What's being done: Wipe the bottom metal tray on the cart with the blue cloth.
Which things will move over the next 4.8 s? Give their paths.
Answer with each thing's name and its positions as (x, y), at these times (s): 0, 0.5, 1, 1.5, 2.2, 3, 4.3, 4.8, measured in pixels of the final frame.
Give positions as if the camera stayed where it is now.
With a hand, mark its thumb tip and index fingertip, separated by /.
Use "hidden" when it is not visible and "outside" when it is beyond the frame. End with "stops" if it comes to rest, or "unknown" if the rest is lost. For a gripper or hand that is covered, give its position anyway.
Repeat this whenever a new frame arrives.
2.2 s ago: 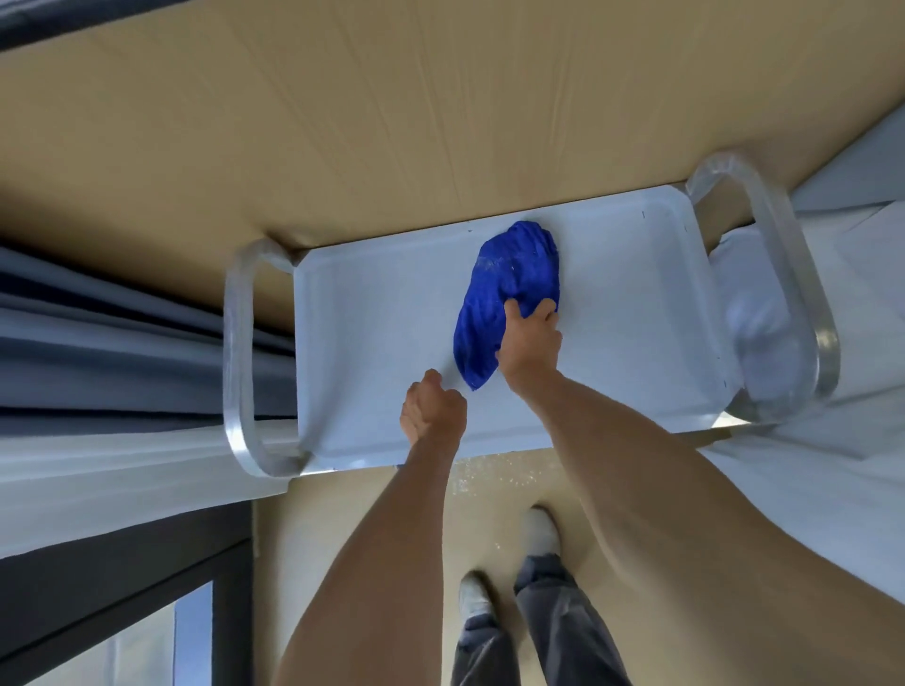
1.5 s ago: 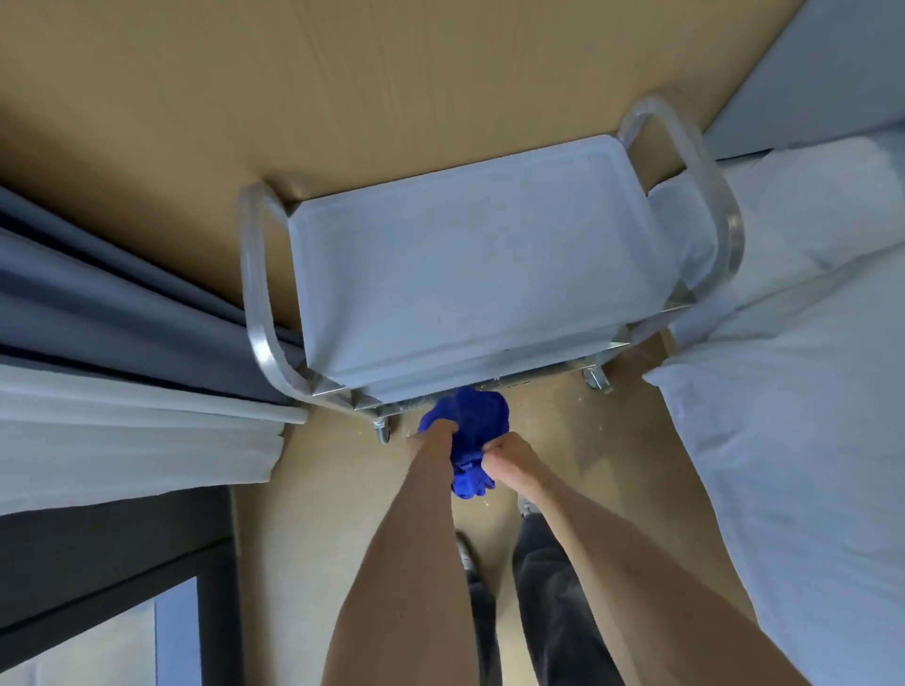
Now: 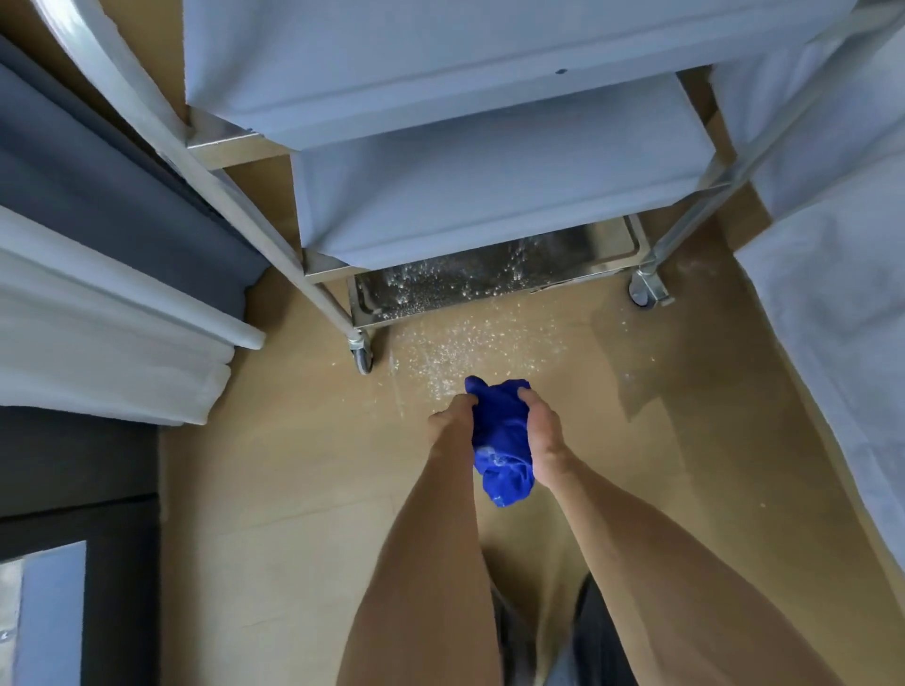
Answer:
blue cloth: (501, 436) (498, 355) (556, 266) (521, 263) (406, 284) (355, 298) (370, 279) (455, 258)
left hand: (476, 403)/(468, 417) (486, 348)/(489, 337) (480, 317)/(471, 309) (405, 363)/(378, 354) (334, 317)/(331, 320) (334, 319)/(341, 323) (341, 319)/(339, 327) (354, 320)/(352, 325)
right hand: (516, 391)/(499, 405) (496, 356)/(510, 337) (557, 266)/(580, 254) (501, 287)/(522, 268) (399, 311)/(409, 288) (360, 326)/(363, 303) (374, 280)/(380, 256) (445, 265)/(463, 244)

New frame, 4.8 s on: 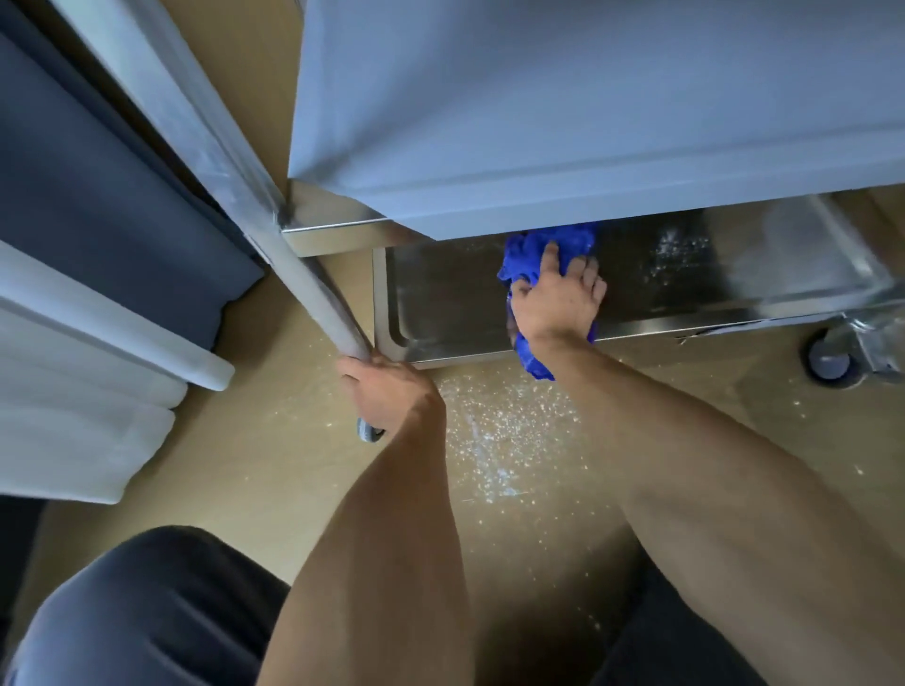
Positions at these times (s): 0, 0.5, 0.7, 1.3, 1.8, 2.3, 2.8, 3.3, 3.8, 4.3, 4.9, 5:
blue cloth: (544, 272) (414, 285) (543, 269) (785, 247) (647, 251) (598, 251) (866, 236) (683, 248) (875, 239) outside (589, 272) (649, 258)
left hand: (369, 358)/(363, 367) (367, 360)/(346, 364) (381, 358)/(345, 370) (530, 334)/(513, 318) (545, 338)/(519, 320) (540, 331)/(531, 321) (588, 304)/(554, 295) (583, 311)/(575, 298) (593, 309)/(587, 300) (596, 308)/(589, 299) (603, 293)/(591, 298) (603, 302)/(588, 298)
right hand: (527, 281)/(559, 251) (419, 290)/(430, 256) (532, 284)/(566, 245) (735, 264)/(795, 240) (642, 259)/(664, 225) (585, 264)/(607, 223) (821, 245)/(901, 236) (685, 256)/(716, 218) (825, 242)/(902, 238) (875, 264)/outside (603, 233)/(603, 216) (668, 250)/(690, 214)

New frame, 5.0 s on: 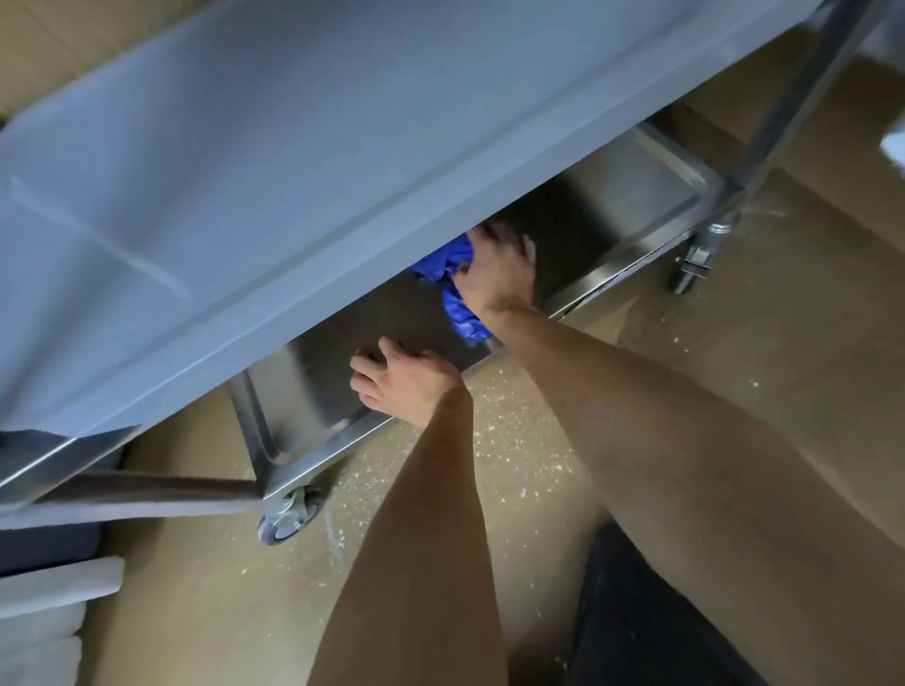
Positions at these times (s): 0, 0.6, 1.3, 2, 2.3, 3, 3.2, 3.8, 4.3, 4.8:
blue cloth: (455, 280) (332, 379) (325, 384) (316, 390) (267, 409) (432, 312) (321, 381) (393, 332) (269, 383) (487, 291)
left hand: (416, 355)/(409, 350) (245, 498)/(254, 507) (217, 507)/(204, 525) (233, 531)/(225, 527) (238, 527)/(233, 526) (237, 517)/(233, 522) (227, 523)/(231, 526) (230, 515)/(237, 523) (234, 514)/(241, 516) (243, 513)/(240, 513)
right hand: (467, 265)/(472, 221) (288, 337)/(289, 303) unknown

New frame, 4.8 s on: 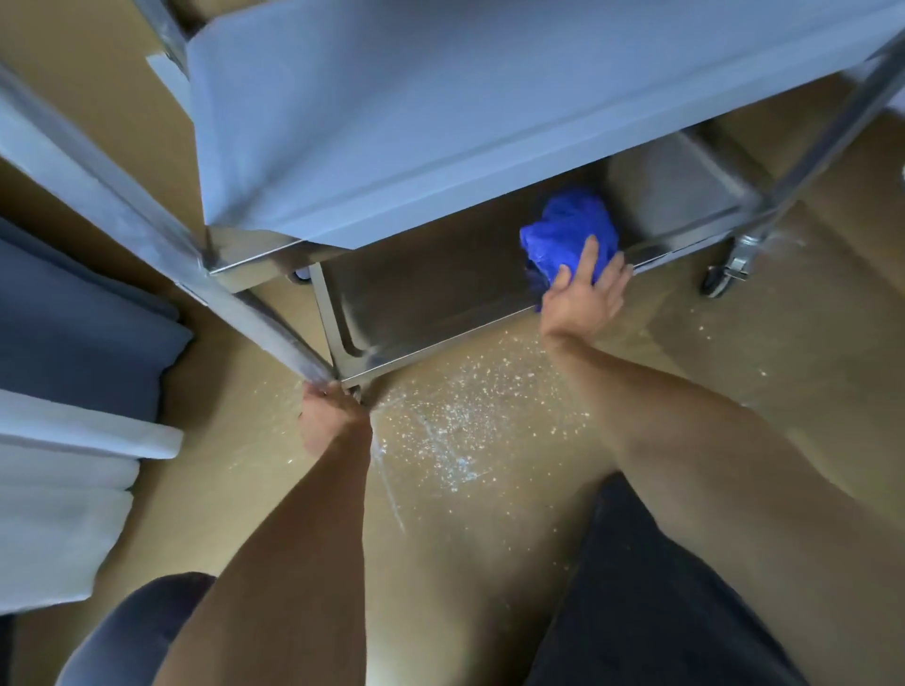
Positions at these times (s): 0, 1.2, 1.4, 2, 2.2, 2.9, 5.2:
blue cloth: (568, 240) (569, 230) (702, 188) (496, 263) (568, 231) (346, 314) (715, 178)
left hand: (334, 383)/(325, 387) (504, 302)/(487, 313) (529, 311)/(491, 317) (473, 342)/(470, 314) (481, 342)/(473, 304) (310, 372)/(320, 385) (495, 370)/(459, 350)
right hand: (566, 270)/(592, 247) (583, 275)/(587, 235) (679, 228)/(722, 189) (525, 300)/(505, 275) (594, 256)/(598, 217) (352, 361)/(342, 333) (690, 236)/(714, 202)

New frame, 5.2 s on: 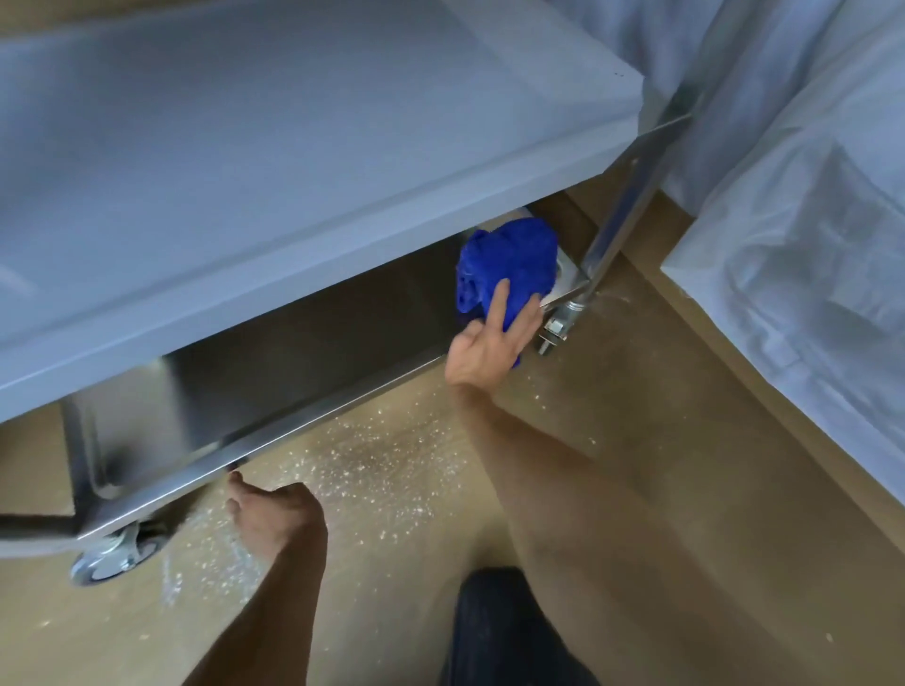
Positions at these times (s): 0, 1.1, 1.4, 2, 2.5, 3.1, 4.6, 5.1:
blue cloth: (506, 267) (399, 331) (222, 404) (270, 386) (271, 463) (248, 612) hidden hidden
left hand: (282, 497)/(239, 475) (203, 549)/(127, 539) (39, 593)/outside (166, 587)/(131, 549) (201, 482)/(256, 506) (207, 603)/(233, 603) unknown
right hand: (488, 327)/(510, 289) (361, 430)/(395, 364) (240, 501)/(203, 440) (331, 454)/(309, 384) (246, 523)/(264, 457) (234, 549)/(267, 559) unknown

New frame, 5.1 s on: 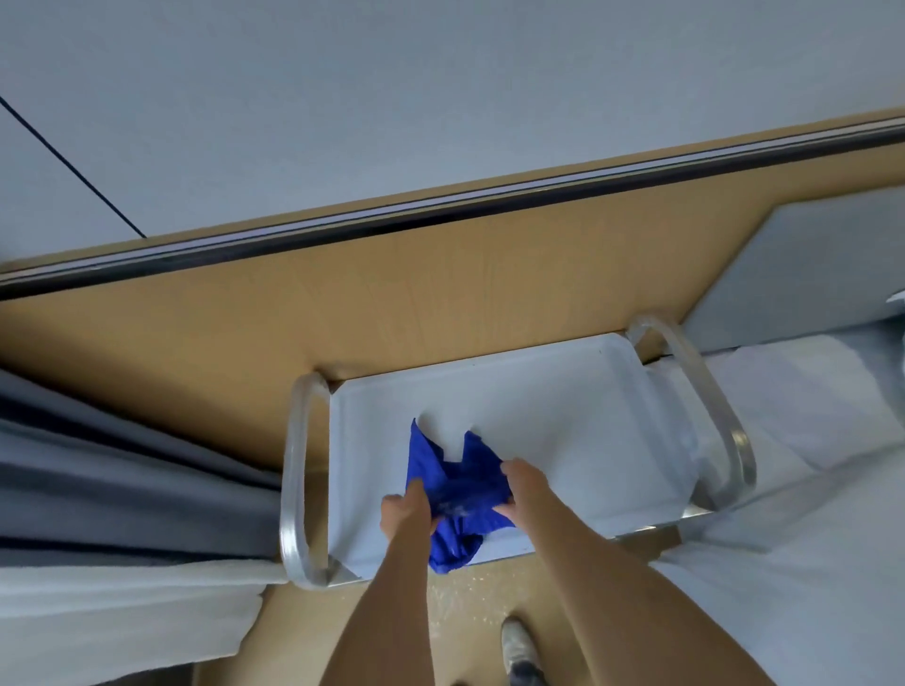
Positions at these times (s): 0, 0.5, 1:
blue cloth: (458, 495) (461, 470) (488, 464)
left hand: (414, 485)/(418, 502) (437, 488)/(416, 505) (468, 482)/(464, 483)
right hand: (497, 464)/(503, 468) (497, 489)/(489, 492) (510, 482)/(516, 484)

